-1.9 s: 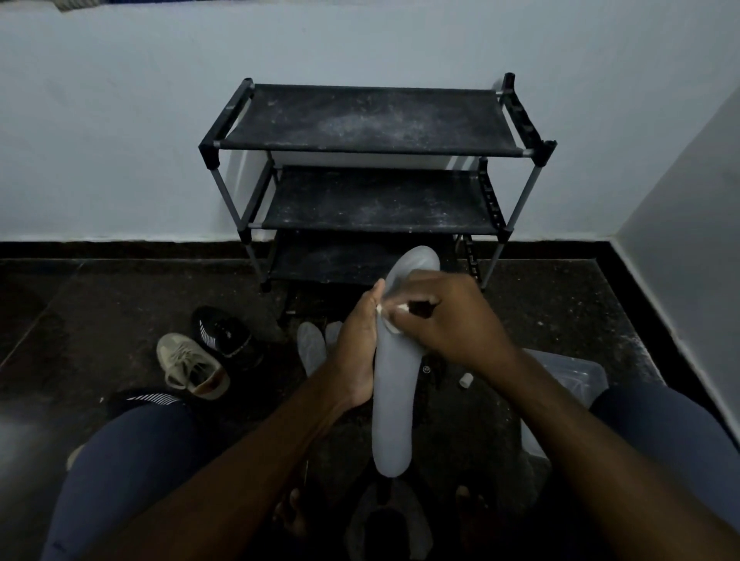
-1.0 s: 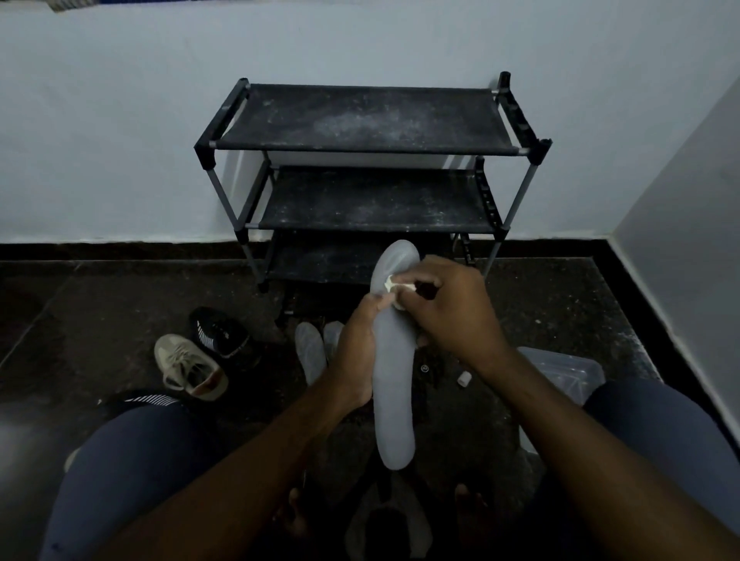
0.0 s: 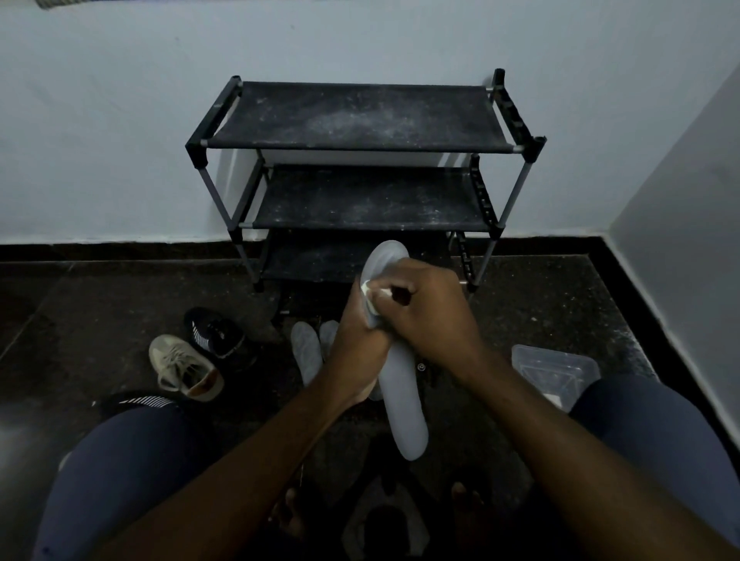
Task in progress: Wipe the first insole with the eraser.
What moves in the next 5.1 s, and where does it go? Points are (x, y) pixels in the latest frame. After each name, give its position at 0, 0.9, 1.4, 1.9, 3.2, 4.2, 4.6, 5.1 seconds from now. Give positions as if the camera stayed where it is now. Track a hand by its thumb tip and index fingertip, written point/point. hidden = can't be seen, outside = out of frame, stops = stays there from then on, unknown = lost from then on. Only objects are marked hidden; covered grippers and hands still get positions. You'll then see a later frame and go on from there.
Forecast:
small white eraser: (371, 296) (384, 290) (382, 295) (380, 289) (397, 291) (392, 283) (386, 286) (384, 295)
left hand: (403, 322)/(387, 276) (400, 318)/(385, 290) (399, 323)/(398, 291) (397, 314)/(404, 299) (396, 320)/(398, 287) (393, 325)/(399, 307) (400, 318)/(404, 290) (393, 324)/(400, 296)
right hand: (382, 291)/(374, 293) (391, 282)/(384, 285) (389, 285)/(381, 285) (386, 280)/(380, 281) (408, 278)/(404, 280) (401, 278)/(396, 282) (396, 278)/(391, 284) (394, 286)/(385, 287)

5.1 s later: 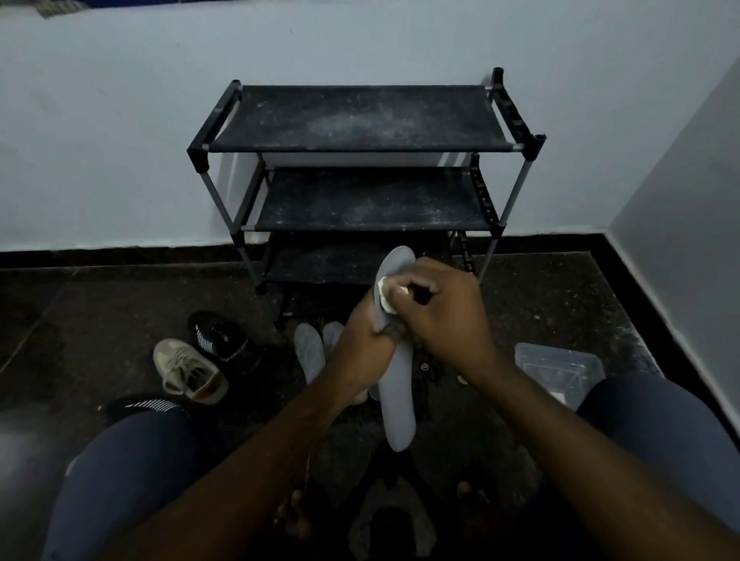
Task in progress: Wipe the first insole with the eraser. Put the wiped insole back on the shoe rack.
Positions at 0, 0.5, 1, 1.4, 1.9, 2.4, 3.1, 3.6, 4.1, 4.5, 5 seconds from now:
plain grey insole: (398, 350) (399, 355) (400, 353) (403, 354) (405, 354) (404, 351) (383, 339) (360, 333) (334, 261) (320, 213) (315, 200)
small white eraser: (386, 295) (385, 295) (413, 265) (409, 265) (399, 271) (413, 272) (426, 266) (383, 352) (347, 268) (331, 215) (324, 202)
left hand: (396, 324)/(402, 295) (404, 326)/(398, 291) (401, 335)/(398, 276) (401, 332)/(402, 274) (402, 327)/(397, 275) (405, 326)/(390, 278) (392, 311)/(390, 283) (361, 309)/(366, 287) (321, 273)/(320, 265) (308, 218)/(301, 218) (304, 201)/(298, 203)
right hand: (396, 286)/(388, 287) (402, 278)/(394, 278) (426, 256)/(418, 253) (422, 258)/(413, 254) (406, 272)/(398, 272) (426, 265)/(417, 262) (433, 267)/(425, 259) (390, 345)/(380, 343) (346, 259)/(345, 262) (328, 213)/(333, 216) (321, 202)/(329, 202)

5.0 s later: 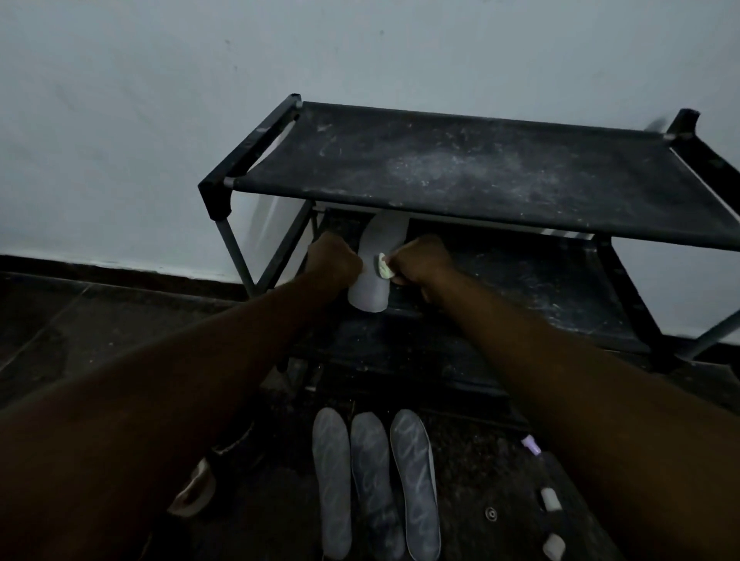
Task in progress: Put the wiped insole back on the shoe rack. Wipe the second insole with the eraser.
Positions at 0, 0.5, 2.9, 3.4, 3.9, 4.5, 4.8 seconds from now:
small white eraser: (385, 266) (397, 267) (340, 515) (354, 519) outside outside outside
grey insole with white scribbles: (333, 484) (333, 484) (326, 482) (340, 474) (400, 506) outside (514, 544)
left hand: (359, 263)/(350, 263) (353, 279)/(340, 270) unknown
right hand: (382, 266)/(392, 265) (402, 265)/(398, 268) (344, 503)/(356, 506) (365, 514)/(365, 512) outside outside outside

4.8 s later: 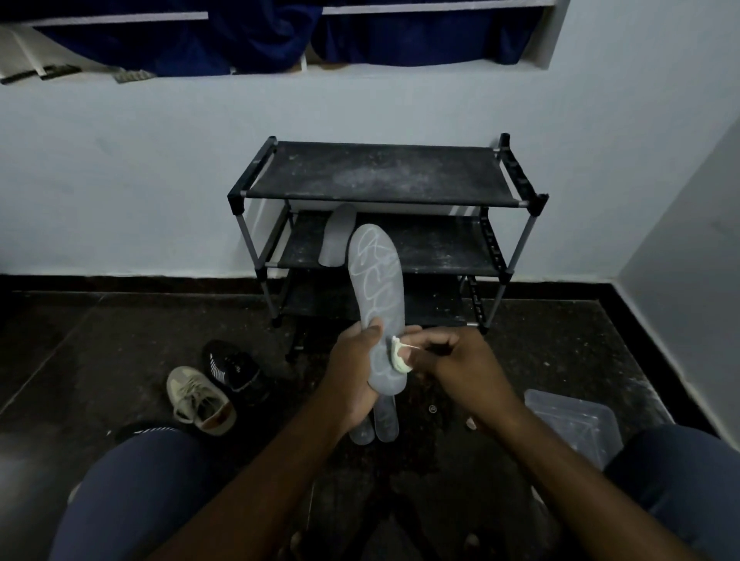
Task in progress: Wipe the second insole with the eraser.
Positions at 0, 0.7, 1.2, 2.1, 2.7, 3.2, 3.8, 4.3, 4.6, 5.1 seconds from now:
small white eraser: (400, 355) (387, 375) (391, 371) (388, 386) (387, 378) (401, 375) (394, 381) (400, 375) (398, 372) (396, 370)
grey insole with white scribbles: (379, 309) (383, 299) (385, 295) (386, 291) (391, 290) (387, 289) (391, 292) (385, 288) (382, 287) (375, 297)
left hand: (379, 324)/(398, 325) (360, 299)/(410, 312) (367, 301)/(413, 311) (366, 295)/(414, 307) (368, 296)/(415, 305) (367, 295)/(415, 304) (370, 298)/(414, 308) (367, 293)/(415, 301) (358, 289)/(411, 297) (351, 284)/(402, 292)
right hand: (403, 352)/(399, 344) (391, 373)/(383, 360) (398, 365)/(387, 363) (396, 378)/(386, 376) (394, 376)/(386, 375) (406, 370)/(400, 369) (398, 379)/(395, 384) (404, 371)/(398, 368) (400, 364)/(397, 363) (401, 366)/(398, 369)

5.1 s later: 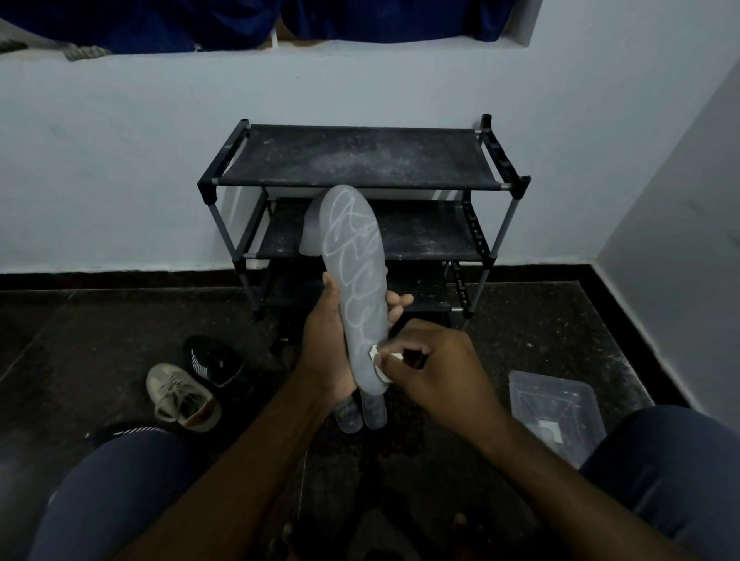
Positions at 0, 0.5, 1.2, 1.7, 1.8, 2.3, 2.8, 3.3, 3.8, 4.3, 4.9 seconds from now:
small white eraser: (380, 362) (390, 354) (385, 361) (377, 355) (373, 368) (387, 347) (378, 360) (387, 363) (365, 385) (390, 346) (392, 342)
grey insole with white scribbles: (357, 287) (363, 289) (368, 292) (374, 292) (371, 293) (378, 296) (374, 293) (362, 288) (364, 288) (362, 290) (375, 294)
left hand: (332, 275)/(385, 282) (337, 279)/(390, 288) (339, 282)/(396, 290) (347, 280)/(401, 294) (344, 281)/(403, 297) (359, 284)/(405, 299) (347, 281)/(403, 296) (336, 275)/(399, 289) (338, 276)/(402, 288) (340, 275)/(407, 293) (353, 282)/(412, 307)
right hand: (386, 357)/(382, 361) (397, 347)/(392, 351) (390, 349)/(386, 355) (383, 346)/(380, 356) (383, 359)/(378, 366) (391, 335)/(389, 346) (381, 356)/(377, 364) (390, 350)/(386, 356) (373, 373)/(368, 378) (395, 342)/(391, 348) (397, 339)/(396, 340)

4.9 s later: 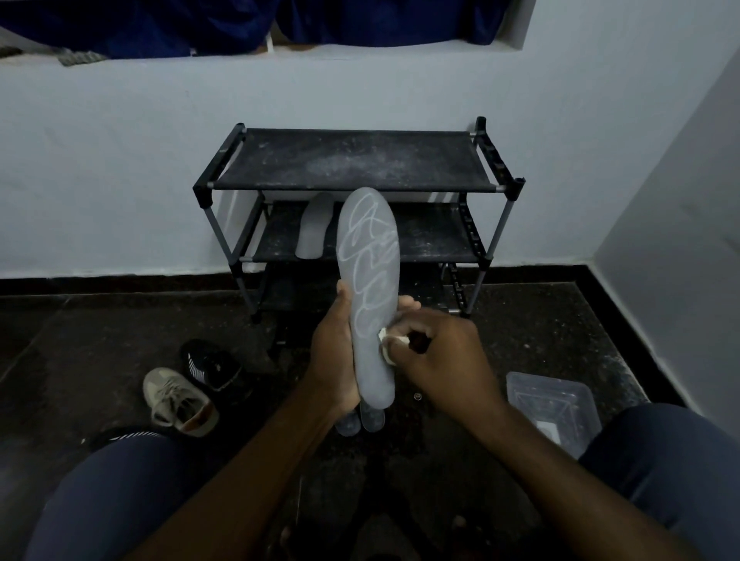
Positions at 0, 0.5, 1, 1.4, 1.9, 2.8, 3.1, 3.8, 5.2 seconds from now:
grey insole with white scribbles: (370, 296) (379, 299) (376, 303) (380, 303) (386, 309) (394, 315) (389, 313) (382, 309) (384, 334)
left hand: (348, 285)/(407, 309) (350, 289)/(405, 309) (350, 289)/(405, 307) (355, 291)/(407, 305) (362, 292)/(406, 311) (369, 301)/(410, 308) (368, 299)/(408, 309) (351, 294)/(402, 305) (353, 295)/(398, 302)
right hand: (392, 341)/(391, 343) (393, 341)/(387, 347) (394, 341)/(389, 348) (404, 330)/(397, 336) (381, 347)/(376, 347) (390, 330)/(384, 332) (388, 338)/(381, 341) (399, 334)/(398, 340) (388, 337)/(384, 343)

